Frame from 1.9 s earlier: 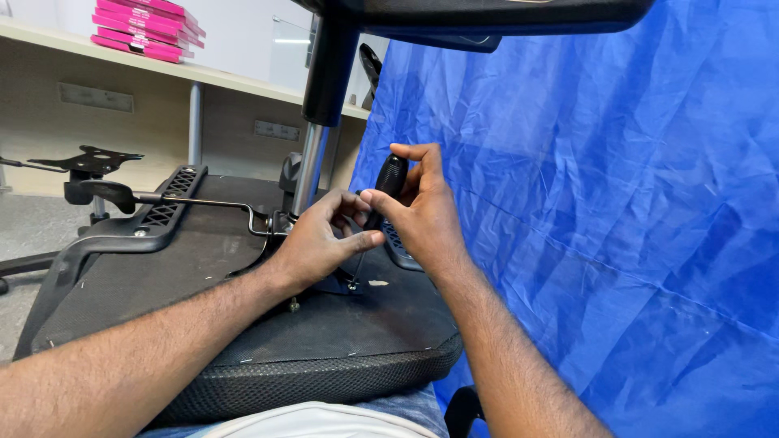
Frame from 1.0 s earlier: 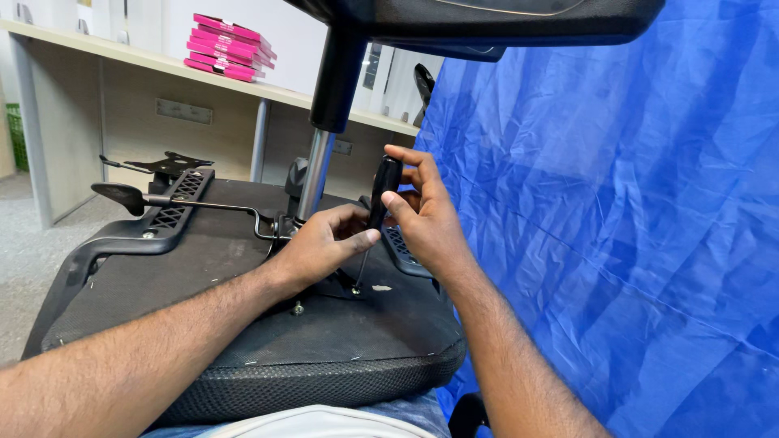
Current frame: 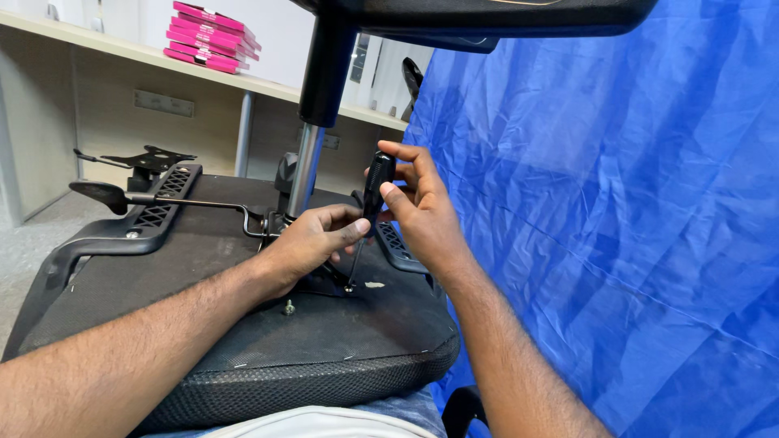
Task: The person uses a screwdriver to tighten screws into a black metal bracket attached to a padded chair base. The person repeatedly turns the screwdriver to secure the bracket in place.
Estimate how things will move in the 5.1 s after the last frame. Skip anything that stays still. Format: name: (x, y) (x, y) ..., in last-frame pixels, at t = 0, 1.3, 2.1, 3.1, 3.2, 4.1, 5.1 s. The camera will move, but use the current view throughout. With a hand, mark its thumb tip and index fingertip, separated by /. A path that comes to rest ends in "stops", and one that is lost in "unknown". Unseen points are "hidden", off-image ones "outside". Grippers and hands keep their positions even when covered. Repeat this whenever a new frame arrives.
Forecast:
left hand: (367, 224)/(371, 227) (360, 233)/(363, 218) (357, 229)/(365, 224) (361, 225)/(370, 222) (361, 225)/(369, 229) (362, 237)/(365, 234) (354, 236)/(365, 235)
right hand: (384, 185)/(384, 146) (360, 191)/(372, 147) (379, 187)/(381, 143) (380, 191)/(381, 141) (380, 189)/(384, 143) (376, 186)/(380, 138) (365, 186)/(369, 141)

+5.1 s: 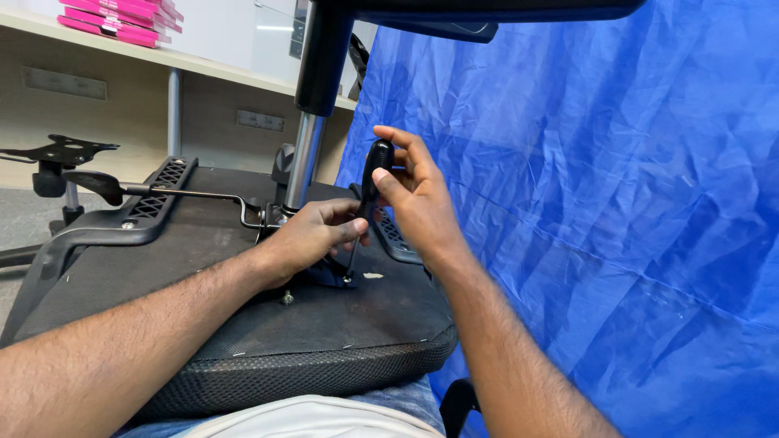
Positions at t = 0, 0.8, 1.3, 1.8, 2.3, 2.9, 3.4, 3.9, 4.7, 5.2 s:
left hand: (363, 223)/(371, 222) (367, 217)/(368, 216) (368, 215)/(371, 224) (364, 221)/(364, 214) (353, 218)/(361, 209) (355, 218)/(362, 212) stops
right hand: (377, 174)/(378, 131) (358, 174)/(371, 136) (378, 174)/(386, 132) (378, 178)/(393, 140) (379, 185)/(384, 132) (369, 185)/(369, 134) (353, 185)/(376, 144) (379, 181)/(375, 132) (378, 182)/(373, 132) (357, 182)/(380, 142)

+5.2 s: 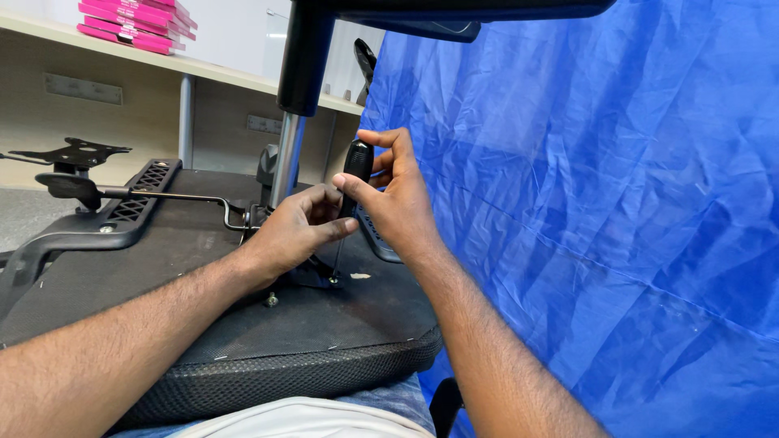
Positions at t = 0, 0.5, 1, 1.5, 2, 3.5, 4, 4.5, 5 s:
left hand: (355, 223)/(349, 216) (343, 215)/(356, 216) (345, 227)/(349, 220) (342, 224)/(347, 210) (338, 221)/(349, 215) (348, 225)/(346, 217) (350, 216)/(357, 214) (342, 219)/(344, 208) (336, 219)/(345, 211)
right hand: (341, 182)/(365, 141) (363, 180)/(366, 133) (342, 175)/(367, 137) (353, 179)/(369, 135) (344, 180)/(359, 133) (341, 183)/(365, 139) (359, 180)/(364, 129) (343, 182)/(345, 125) (356, 175)/(359, 128)

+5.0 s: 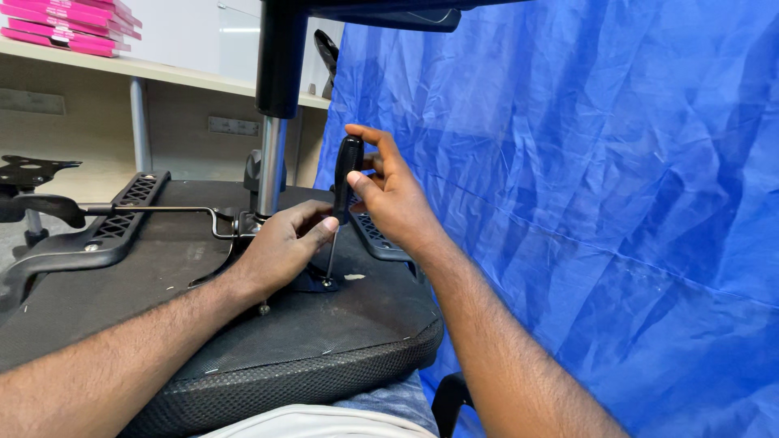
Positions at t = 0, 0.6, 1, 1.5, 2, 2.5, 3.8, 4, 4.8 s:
right hand: (351, 176)/(350, 130) (355, 175)/(346, 132) (346, 178)/(350, 133) (353, 180)/(346, 131) (336, 187)/(349, 141) (350, 181)/(339, 128) (343, 167)/(347, 138) (349, 171)/(345, 135) (359, 181)/(354, 133)

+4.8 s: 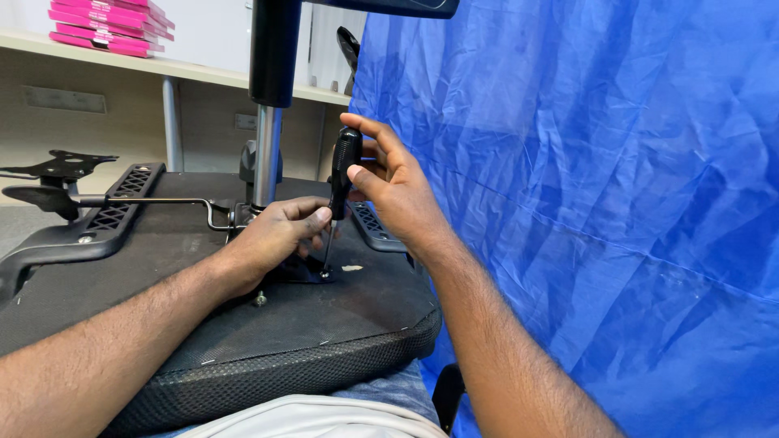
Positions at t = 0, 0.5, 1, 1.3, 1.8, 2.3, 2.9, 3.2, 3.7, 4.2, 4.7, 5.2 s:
left hand: (326, 211)/(336, 211) (336, 212)/(342, 203) (332, 209)/(338, 207) (334, 215)/(340, 220) (329, 209)/(340, 232) (331, 218)/(333, 207) (333, 214)/(336, 208) (339, 227)/(332, 213) (331, 215)/(339, 209) (338, 220)/(332, 209) (328, 215)/(337, 206) (319, 214)/(330, 204)
right hand: (351, 171)/(348, 120) (334, 166)/(363, 126) (344, 167)/(352, 128) (325, 175)/(351, 141) (343, 167)/(346, 118) (325, 168)/(337, 114) (336, 164)/(344, 117) (321, 166)/(340, 125) (351, 162)/(340, 116) (347, 163)/(343, 119) (335, 166)/(338, 122) (338, 166)/(331, 118)

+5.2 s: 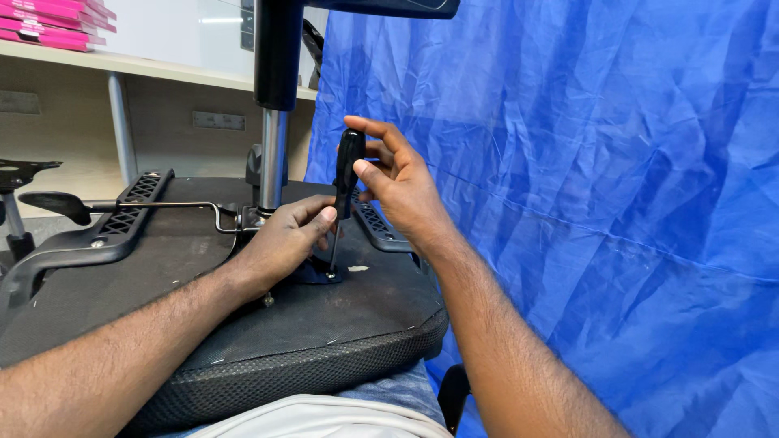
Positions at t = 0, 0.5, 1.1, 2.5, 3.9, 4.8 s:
left hand: (333, 212)/(340, 203) (347, 225)/(340, 213) (338, 215)/(349, 205) (341, 206)/(349, 206) (345, 215)/(343, 206) (358, 217)/(348, 211)
right hand: (356, 166)/(348, 121) (333, 172)/(348, 130) (360, 167)/(351, 121) (360, 163)/(354, 120) (349, 166)/(359, 124) (347, 175)/(361, 132)

